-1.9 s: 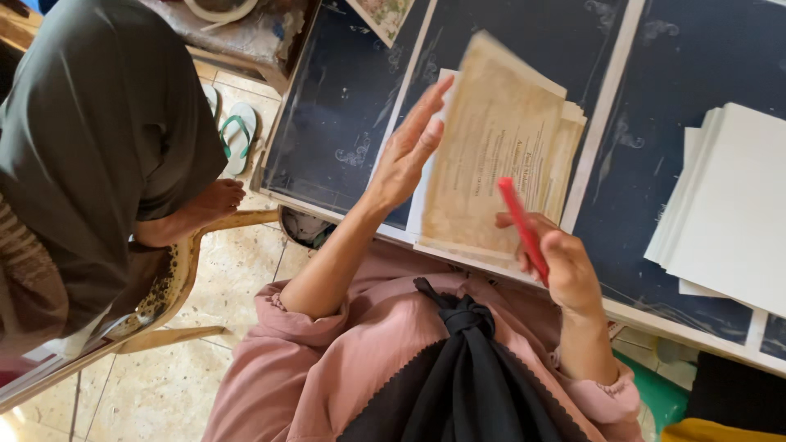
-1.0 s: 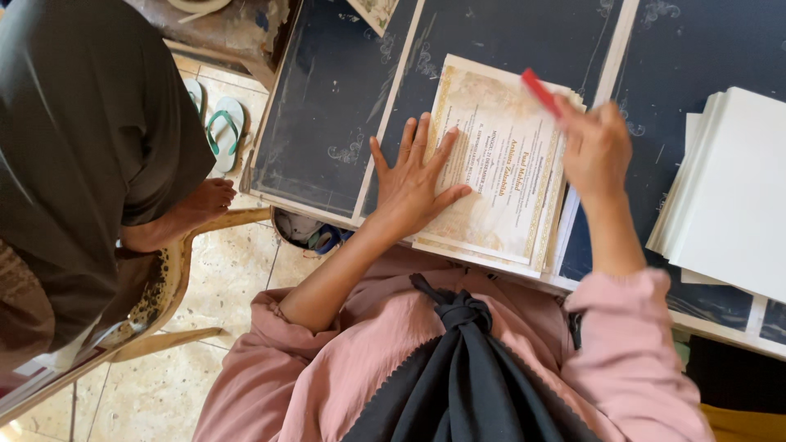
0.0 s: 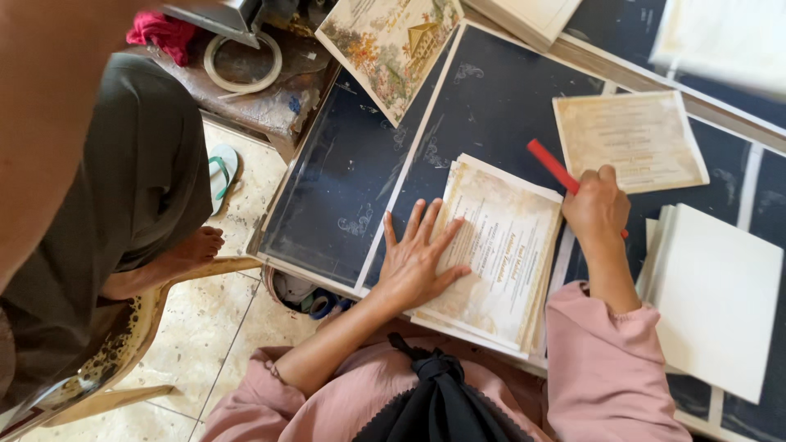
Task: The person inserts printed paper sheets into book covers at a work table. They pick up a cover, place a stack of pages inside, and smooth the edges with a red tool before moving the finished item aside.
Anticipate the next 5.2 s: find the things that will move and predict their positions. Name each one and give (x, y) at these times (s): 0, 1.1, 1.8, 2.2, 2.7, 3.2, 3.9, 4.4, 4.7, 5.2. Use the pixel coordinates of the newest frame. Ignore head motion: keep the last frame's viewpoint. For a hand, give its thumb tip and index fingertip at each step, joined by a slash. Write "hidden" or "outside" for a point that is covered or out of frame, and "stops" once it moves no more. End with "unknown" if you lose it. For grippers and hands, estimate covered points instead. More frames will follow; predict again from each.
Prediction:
red stick tool: (567, 179) (559, 326) (727, 353) (770, 347) outside (673, 373) (546, 308) (695, 389) (708, 415) (516, 325)
cream printed folded cover: (629, 141) (534, 288) (554, 301) (555, 295) (558, 298) (478, 249) (478, 249) (478, 249) (558, 292) (499, 269)
white insert board: (715, 298) (715, 298) (715, 298) (715, 298) (749, 309) (606, 261) (513, 261) (483, 262) (490, 264) hidden
left hand: (469, 272)/(462, 220) (508, 329)/(504, 324) (441, 299)/(444, 299) (425, 282)/(420, 289) (427, 280)/(421, 283) (485, 305)/(487, 261) (436, 290)/(446, 266) (492, 323)/(504, 278) (497, 305)/(504, 264) (484, 298)/(476, 243)
right hand: (576, 187)/(588, 187) (519, 352)/(510, 350) (661, 361)/(661, 353) (709, 343)/(773, 359) (726, 338)/(782, 375) (622, 346)/(638, 365) (534, 316)/(564, 302) (664, 381)/(665, 383) (692, 412)/(650, 379) (528, 344)/(524, 324)

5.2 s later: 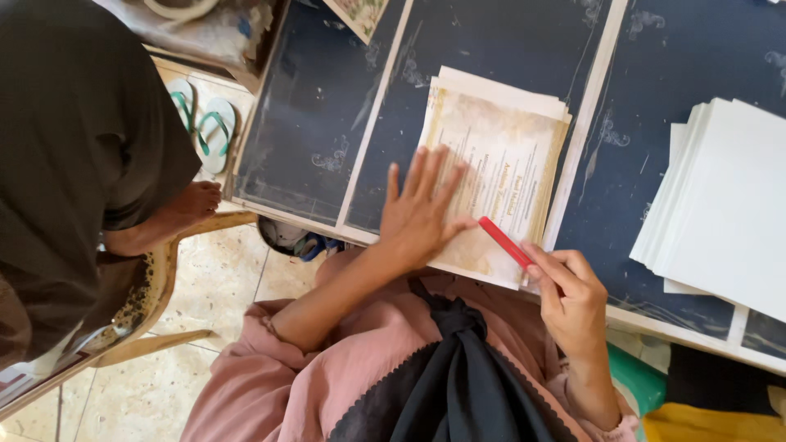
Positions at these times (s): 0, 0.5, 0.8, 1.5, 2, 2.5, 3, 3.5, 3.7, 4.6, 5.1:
red stick tool: (512, 248) (578, 62) (521, 19) outside (503, 256) (519, 270) (538, 251) outside outside (603, 224) (565, 211)
cream printed folded cover: (489, 187) (489, 170) (489, 170) (489, 170) (489, 170) (489, 170) (489, 170) hidden hidden hidden hidden
cream printed folded cover: hidden hidden hidden outside (440, 162) (490, 221) (484, 229) (546, 188) (541, 189) (558, 176) (558, 176)
white insert board: (731, 203) (731, 203) (731, 203) (731, 203) (731, 203) (731, 203) (731, 203) (731, 203) (755, 203) (526, 155) (491, 168)
left hand: (478, 222)/(468, 162) (450, 183)/(435, 126) (438, 168)/(429, 125) (438, 154)/(428, 119) (406, 175)/(410, 156) (483, 279)/(485, 262) (475, 276)/(472, 259) (413, 219)/(414, 213) (411, 215)/(407, 187) (429, 212)/(420, 166) (423, 206)/(431, 175)
right hand: (526, 267)/(521, 246) (561, 74)/(581, 62) (536, 19)/outside outside (488, 259)/(484, 241) (482, 305)/(484, 288) (507, 275)/(501, 262) (742, 252)/outside (746, 253)/outside (570, 223)/(582, 221) (561, 214)/(585, 204)

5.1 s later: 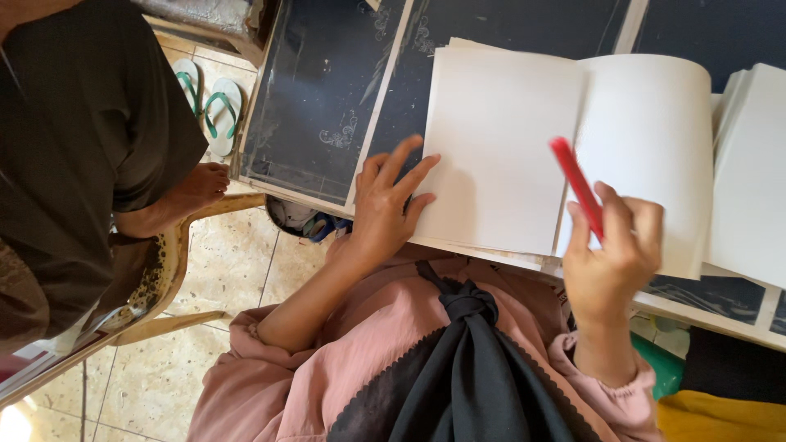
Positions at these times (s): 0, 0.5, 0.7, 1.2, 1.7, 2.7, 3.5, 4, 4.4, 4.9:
red stick tool: (580, 194) (649, 294) (650, 286) (619, 308) (445, 265) outside (552, 121) (546, 185) (619, 185) outside
cream printed folded cover: (589, 160) (589, 160) (589, 160) (569, 191) (502, 184) (472, 179) (472, 179) (472, 179) (472, 179) hidden
cream printed folded cover: hidden hidden hidden hidden hidden outside (519, 6) (479, 127) (502, 145) (540, 166)
left hand: (429, 191)/(437, 159) (530, 209)/(537, 157) (528, 205)/(534, 153) (509, 228)/(524, 180) (491, 185)/(492, 122) (476, 191)/(478, 144) (472, 151)/(478, 140) (483, 229)/(469, 222) (431, 215)/(428, 212) (392, 216)/(384, 217)
right hand: (575, 197)/(601, 187) (594, 287)/(603, 262) (600, 276)/(619, 249) (567, 303)/(570, 313) (464, 282)/(459, 249) (632, 11)/(632, 2) (542, 138)/(544, 136) (497, 209)/(484, 203) (573, 205)/(575, 192) (757, 232)/outside

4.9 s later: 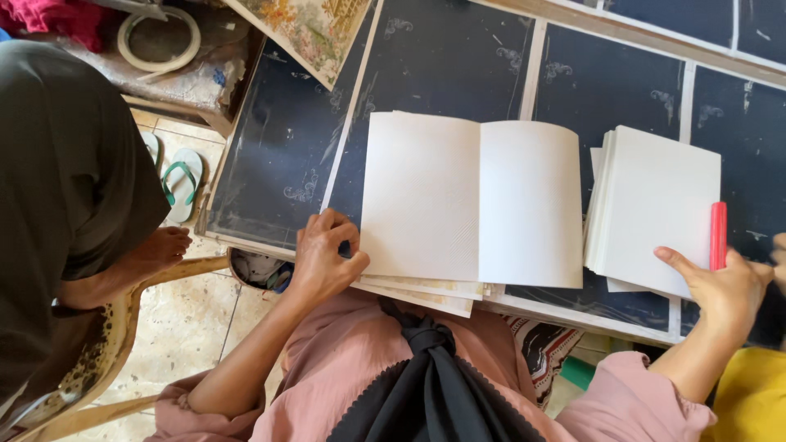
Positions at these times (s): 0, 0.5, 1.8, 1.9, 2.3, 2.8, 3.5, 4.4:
red stick tool: (718, 243) (710, 318) (562, 316) (566, 328) (450, 302) (475, 273) (470, 219) (570, 85)
cream printed folded cover: (479, 203) (480, 205) (480, 205) (480, 205) (437, 192) (423, 203) (419, 193) (419, 193)
white insert board: (661, 209) (636, 184) (436, 196) (436, 198) (436, 198) hidden hidden hidden
left hand: (359, 255)/(351, 256) (402, 241)/(395, 199) (452, 252)/(453, 208) (453, 256)/(455, 211) (406, 208)/(397, 149) (393, 255)/(396, 193) (395, 263)/(395, 192) (390, 255)/(394, 190)
right hand: (657, 250)/(713, 264) (672, 259)/(664, 293) (516, 320)/(521, 309) (520, 318)/(529, 321) (444, 318)/(455, 282) (489, 292)/(484, 266) (480, 228)/(472, 213) (556, 95)/(579, 102)

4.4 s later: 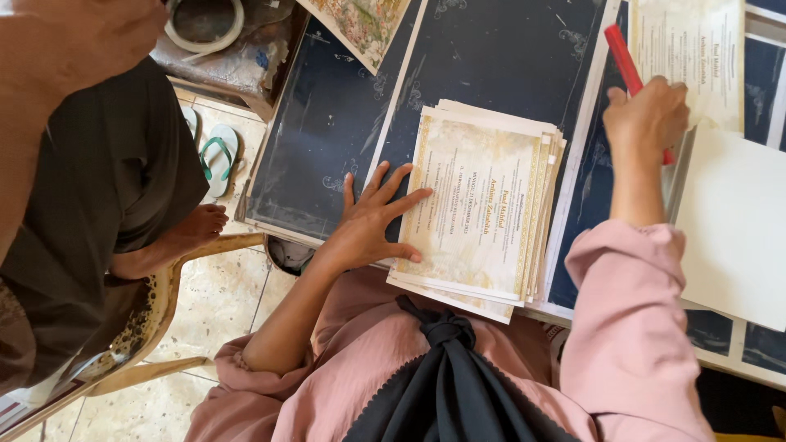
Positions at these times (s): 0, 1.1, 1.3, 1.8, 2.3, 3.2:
red stick tool: (632, 80) (509, 222) (667, 240) outside (769, 366) (525, 246)
cream printed folded cover: (688, 61) (495, 191) (526, 202) (527, 218) (536, 224) (536, 224)
white insert board: (733, 227) (733, 227) (733, 227) (733, 227) (704, 195) (473, 193)
left hand: (421, 258)/(429, 190) (465, 256)/(462, 241) (423, 240)/(423, 226) (390, 239)/(397, 220) (464, 251)/(463, 196) (404, 231)/(413, 205)
right hand: (614, 90)/(641, 99) (483, 256)/(486, 245) (629, 262)/(627, 253) (709, 278)/(768, 308) (760, 306)/(745, 340) (515, 253)/(546, 234)

